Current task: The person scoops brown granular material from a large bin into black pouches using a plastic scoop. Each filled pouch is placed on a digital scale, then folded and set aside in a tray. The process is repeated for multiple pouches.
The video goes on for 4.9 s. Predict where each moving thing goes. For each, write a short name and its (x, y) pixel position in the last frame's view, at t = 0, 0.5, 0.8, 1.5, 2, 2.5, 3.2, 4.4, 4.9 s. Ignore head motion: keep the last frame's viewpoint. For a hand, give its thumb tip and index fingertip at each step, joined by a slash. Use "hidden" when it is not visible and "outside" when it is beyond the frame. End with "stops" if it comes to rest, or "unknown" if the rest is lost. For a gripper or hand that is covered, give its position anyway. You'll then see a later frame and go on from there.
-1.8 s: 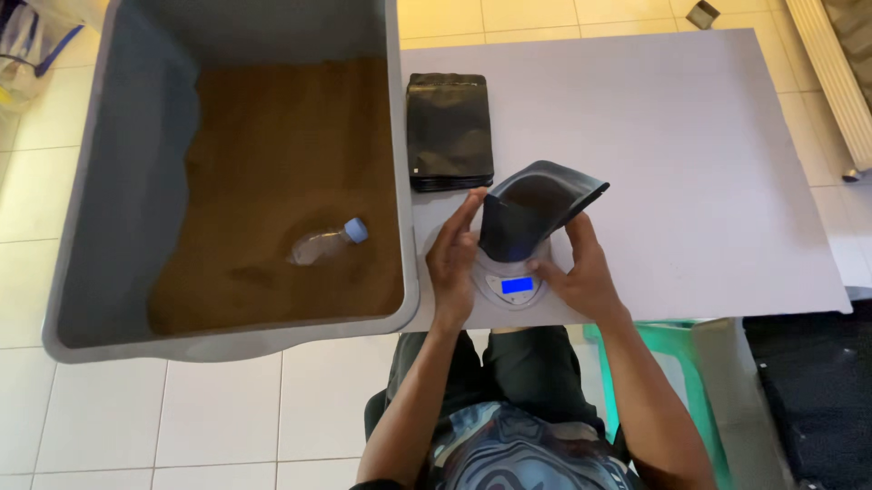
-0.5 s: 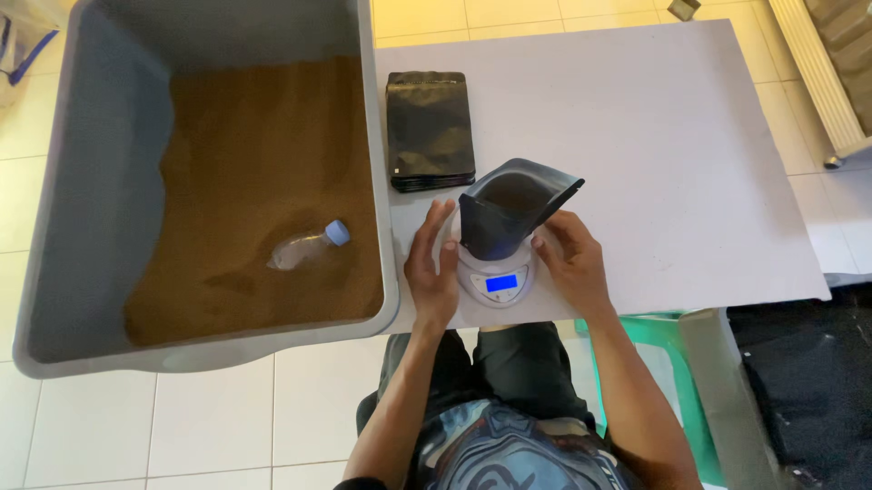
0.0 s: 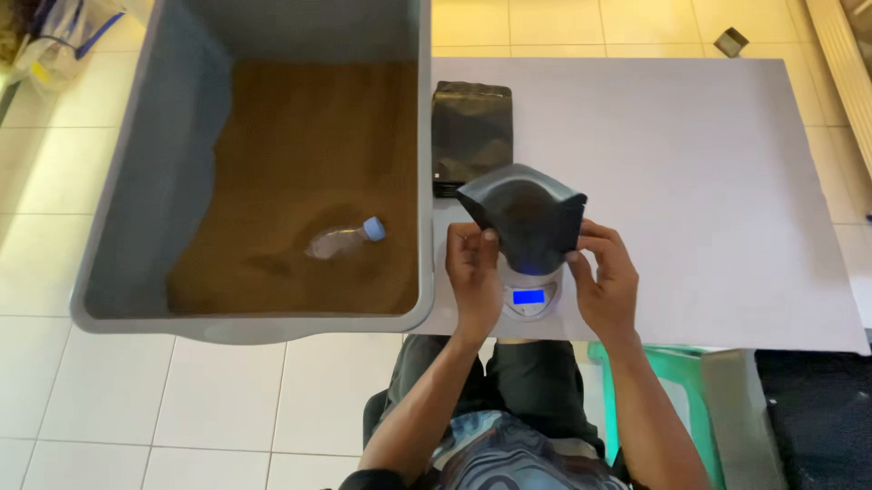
black stand-up zip pouch: (526, 220) (496, 207) (476, 201) (474, 204) (497, 200) (557, 228) (550, 227) (551, 224) (505, 192)
left hand: (483, 234)/(485, 234) (475, 238)/(454, 210) (471, 237)/(455, 207) (462, 234)/(460, 205) (465, 239)/(461, 220) (512, 240)/(508, 221) (469, 240)/(469, 232) (512, 245)/(507, 229) (486, 229)/(480, 228)
right hand: (572, 250)/(571, 245) (536, 270)/(585, 207) (529, 252)/(566, 169) (530, 255)/(561, 179) (519, 265)/(555, 198) (537, 275)/(571, 228) (586, 248)/(593, 226) (570, 253)/(571, 249) (541, 268)/(616, 200)

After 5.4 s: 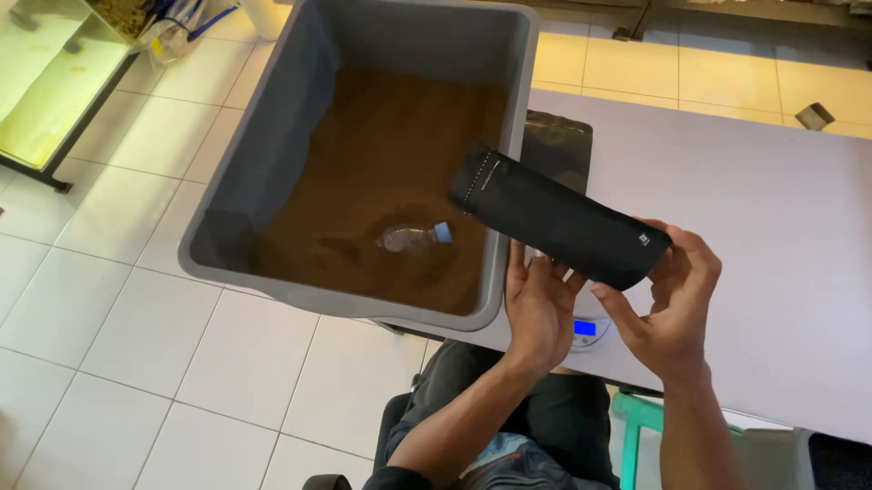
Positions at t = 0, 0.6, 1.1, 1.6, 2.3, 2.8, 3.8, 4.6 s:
black stand-up zip pouch: (559, 218) (545, 215) (544, 215) (564, 217) (616, 253) (609, 254) (681, 272) (735, 348)
left hand: (547, 250)/(535, 218) (545, 249)/(537, 216) (546, 248)/(539, 218) (535, 254)/(533, 225) (564, 265)/(562, 229) (528, 252)/(534, 224) (650, 254)/(648, 252) (725, 317)/(725, 309)
right hand: (598, 291)/(672, 235) (605, 273)/(659, 197) (606, 272)/(658, 195) (575, 294)/(641, 221) (599, 296)/(650, 242) (656, 282)/(666, 253) (709, 292)/(712, 290) (787, 369)/(796, 364)

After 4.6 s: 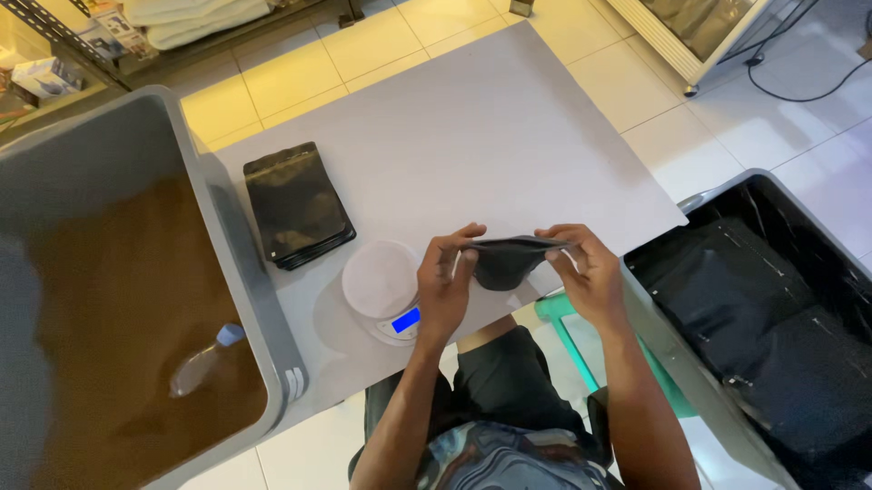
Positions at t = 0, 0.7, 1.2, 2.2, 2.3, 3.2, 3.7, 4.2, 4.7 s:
black stand-up zip pouch: (508, 260) (507, 262) (506, 265) (509, 263) (506, 262) (506, 267) (503, 263) (509, 260) (681, 253)
left hand: (475, 249)/(473, 241) (505, 245)/(501, 237) (518, 253)/(512, 243) (501, 252)/(509, 235) (501, 249)/(507, 233) (500, 255)/(508, 240) (501, 244)/(501, 239) (486, 241)/(501, 228) (668, 251)/(668, 214)
right hand: (545, 251)/(547, 243) (523, 245)/(530, 242) (515, 250)/(525, 244) (538, 244)/(546, 239) (538, 239)/(546, 236) (539, 246)/(547, 241) (535, 242)/(545, 236) (535, 245)/(534, 235) (704, 252)/(720, 230)

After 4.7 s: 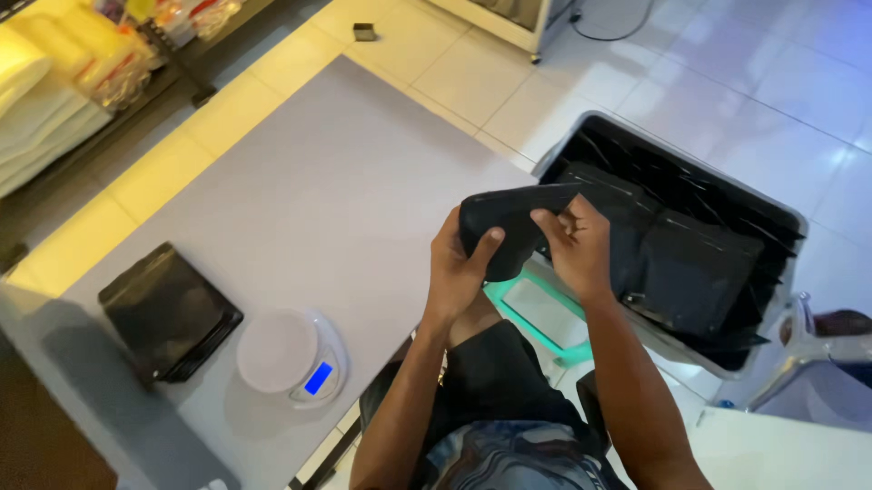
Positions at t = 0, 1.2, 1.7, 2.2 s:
black stand-up zip pouch: (512, 225) (647, 206) (634, 213) (623, 232)
left hand: (499, 229)/(488, 197) (635, 256)/(639, 230) (625, 252)/(629, 223) (516, 235)/(512, 197)
right hand: (542, 212)/(546, 189) (637, 262)/(648, 231) (630, 263)/(644, 228) (516, 234)/(516, 197)

